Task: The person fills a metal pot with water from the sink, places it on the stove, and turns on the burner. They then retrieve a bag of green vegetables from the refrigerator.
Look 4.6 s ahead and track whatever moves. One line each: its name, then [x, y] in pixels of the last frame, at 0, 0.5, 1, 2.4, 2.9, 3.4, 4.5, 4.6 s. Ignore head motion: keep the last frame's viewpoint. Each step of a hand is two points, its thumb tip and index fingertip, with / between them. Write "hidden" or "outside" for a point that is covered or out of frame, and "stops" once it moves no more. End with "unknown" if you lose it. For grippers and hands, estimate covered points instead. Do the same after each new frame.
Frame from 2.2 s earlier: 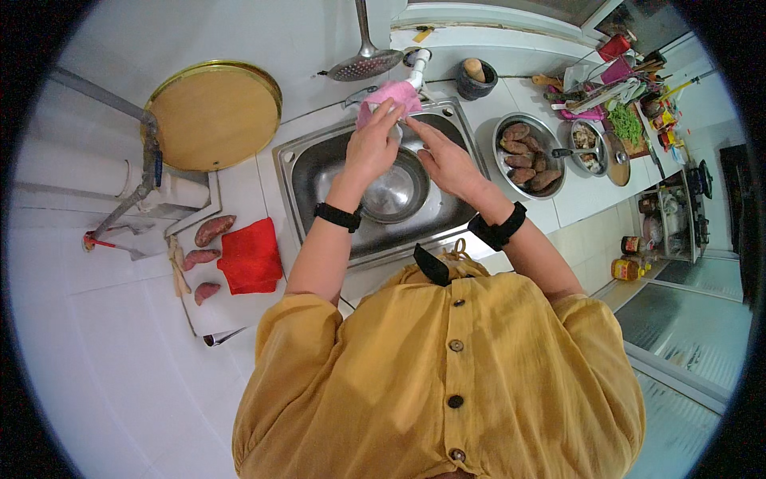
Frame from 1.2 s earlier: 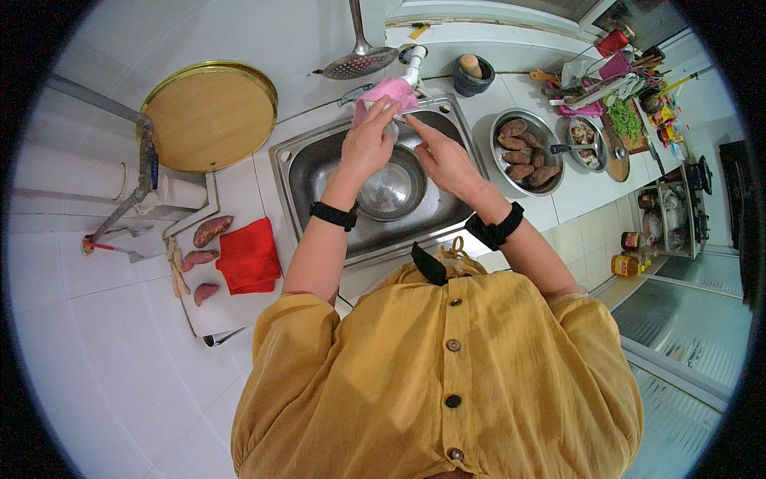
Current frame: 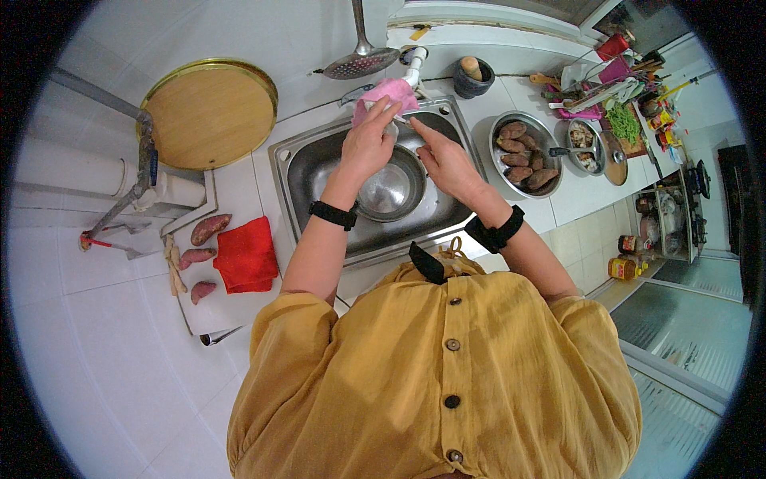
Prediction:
right hand: [422, 151]/[416, 119] [423, 153]/[417, 119] [422, 155]/[417, 120] [420, 157]/[417, 120] [420, 159]/[418, 119] [422, 155]/[417, 118] [429, 153]/[428, 117] [432, 155]/[431, 121]

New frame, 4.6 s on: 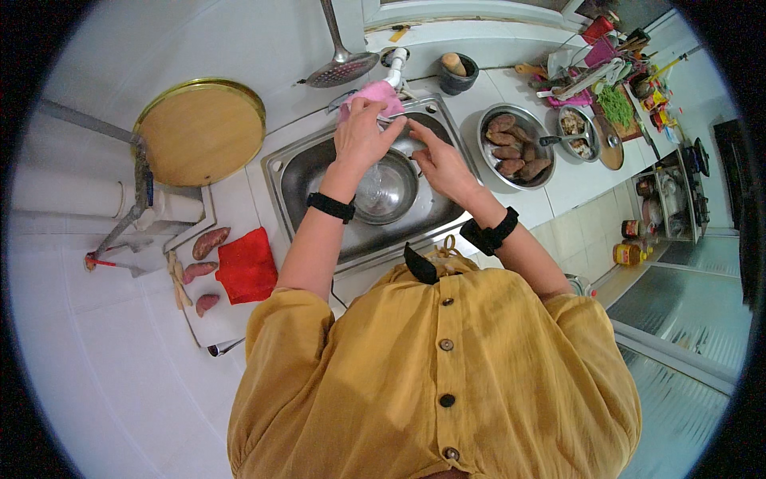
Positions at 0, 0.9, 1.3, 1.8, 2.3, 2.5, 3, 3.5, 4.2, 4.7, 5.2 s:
large steel steamer pot with black handles: hidden hidden hidden hidden [566, 201] [566, 201] [566, 201] [566, 201] [561, 201] [552, 211] [552, 216]
left hand: [401, 123]/[383, 107] [379, 129]/[383, 99] [390, 131]/[385, 97] [370, 190]/[359, 194] [469, 245]/[472, 213] [504, 264]/[511, 237] [549, 268]/[552, 245] [563, 243]/[561, 225] [544, 243]/[536, 226] stops
right hand: [417, 155]/[413, 121] [428, 172]/[424, 146] [438, 187]/[437, 162] [428, 222]/[434, 217] [482, 256]/[485, 237] [523, 271]/[524, 257] [562, 268]/[559, 262] [579, 239]/[573, 239] [559, 199]/[557, 199] [560, 226]/[554, 219] [561, 248]/[559, 241]

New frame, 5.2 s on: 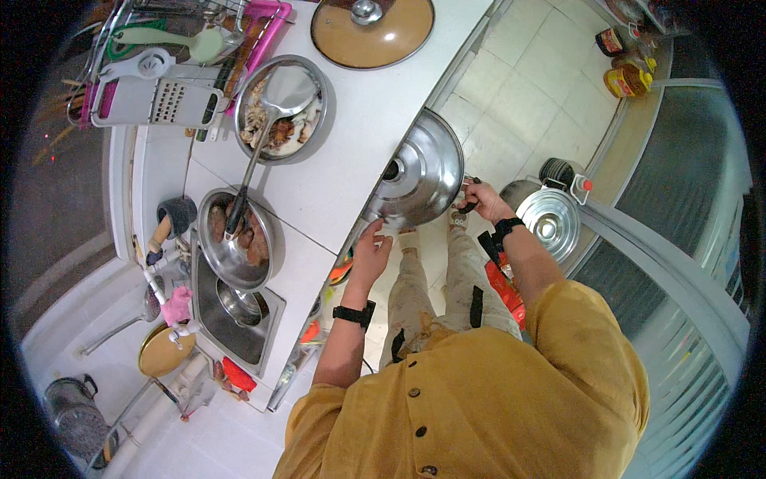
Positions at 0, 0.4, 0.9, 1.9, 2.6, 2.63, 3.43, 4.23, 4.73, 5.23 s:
large steel steamer pot with black handles: [415, 171] [426, 179] [455, 211] [573, 221] [555, 247] [554, 252] [258, 346] [234, 387] [236, 398] [234, 396]
domed steel lid with black knob: [413, 169] [422, 178] [455, 211] [664, 184] [337, 296] [305, 308] [221, 415] [234, 395] [234, 384] [233, 387]
left hand: [390, 239]/[381, 219] [404, 227]/[392, 200] [459, 225]/[455, 201] [640, 194]/[661, 145] [251, 344]/[231, 306] [241, 350]/[224, 312] [233, 427]/[227, 421] [231, 396]/[227, 397] [231, 384]/[226, 384] [224, 405]/[225, 395]
right hand: [465, 194]/[459, 184] [483, 207]/[475, 195] [509, 258]/[503, 247] [568, 284]/[572, 266] [577, 311]/[579, 289] [576, 312]/[579, 290] [369, 381]/[363, 373] [277, 402]/[267, 391] [267, 405]/[259, 392] [270, 400]/[263, 388]

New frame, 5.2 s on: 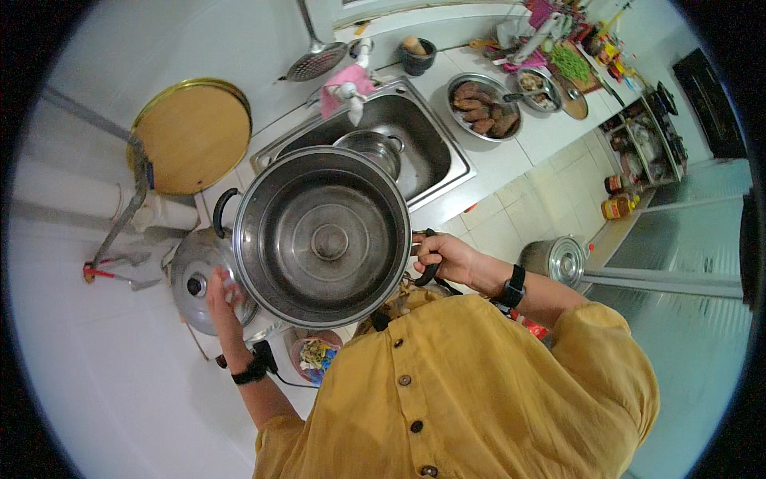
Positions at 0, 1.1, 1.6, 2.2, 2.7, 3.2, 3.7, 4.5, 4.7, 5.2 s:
large steel steamer pot with black handles: [322, 237] [436, 210] [458, 195] [494, 166] [519, 142] [520, 140] [518, 139] stops
steel bowl of sweet potatoes: [483, 108] [480, 102] [473, 70] stops
metal spatula with black handle: [527, 93] [527, 93] [527, 93] [536, 108] [562, 117] [570, 113] [568, 107] [566, 107] [574, 104] [557, 84]
left hand: [215, 278]/[217, 270] [393, 294]/[394, 295] [418, 277]/[418, 281] [453, 223]/[451, 222] [493, 176]/[489, 171] [499, 172]/[494, 164] [498, 172]/[493, 168] [491, 162]/[483, 162] [486, 155]/[459, 149] [482, 162]/[451, 158]
right hand: [418, 255]/[399, 242] [487, 138]/[486, 137] [485, 116]/[482, 112] [516, 117]/[512, 121] [553, 138]/[550, 139] [570, 139]/[563, 136] [569, 137]/[563, 131] [569, 135]/[569, 129] [583, 132]/[582, 125] [583, 97]/[578, 89]

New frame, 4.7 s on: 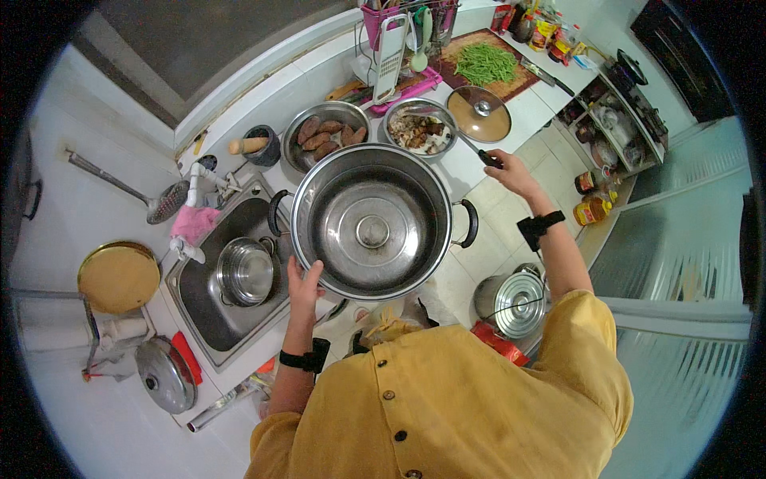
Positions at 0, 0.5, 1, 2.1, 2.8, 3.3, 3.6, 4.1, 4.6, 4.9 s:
small two-handled steel pot: [248, 272] [248, 272] [248, 272] [248, 272] [258, 270] [257, 275] [238, 290] [206, 323] [223, 309] [274, 281]
metal spatula with black handle: [462, 135] [451, 106] [431, 106] [446, 103] stops
left hand: [318, 264]/[302, 255] [314, 273]/[280, 278] [342, 281]/[306, 287] [231, 316]/[228, 308] [228, 297]/[231, 299] [228, 296]/[233, 296] [206, 308]/[212, 309] [167, 332]/[173, 330] [152, 291]/[163, 281] [182, 240]/[196, 233]
right hand: [486, 169]/[487, 155] [498, 108]/[489, 99] [477, 101]/[464, 91] [295, 331]/[284, 321] [284, 240]/[297, 229] [282, 242]/[288, 242] [267, 254]/[272, 258] [244, 290]/[247, 297] [301, 292]/[301, 295] [376, 271]/[371, 278]

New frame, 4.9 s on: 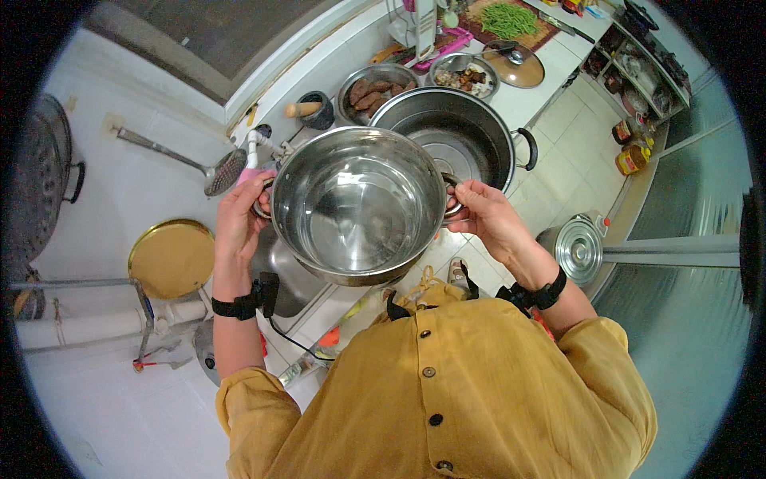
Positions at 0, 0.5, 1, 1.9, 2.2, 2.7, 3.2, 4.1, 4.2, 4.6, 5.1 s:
small two-handled steel pot: [358, 205] [376, 195] [371, 202] [303, 271] [290, 285] [280, 298] [278, 329] [279, 333] stops
left hand: [256, 179]/[269, 174] [276, 152]/[288, 153] [269, 166]/[281, 165] [238, 286]/[243, 277] [242, 304]/[245, 295] [251, 335]/[248, 326] [259, 366]/[254, 359] [262, 368]/[262, 362] [261, 368]/[261, 362] [254, 368]/[255, 365] [255, 374]/[255, 374]
right hand: [458, 184]/[453, 194] [471, 184]/[463, 191] [467, 183]/[456, 192] [361, 237]/[364, 242] [331, 252]/[334, 256] [298, 256]/[302, 258] [286, 289]/[289, 289] [281, 301]/[284, 299] [281, 303]/[285, 300] [280, 310]/[286, 304] [274, 300]/[282, 288]

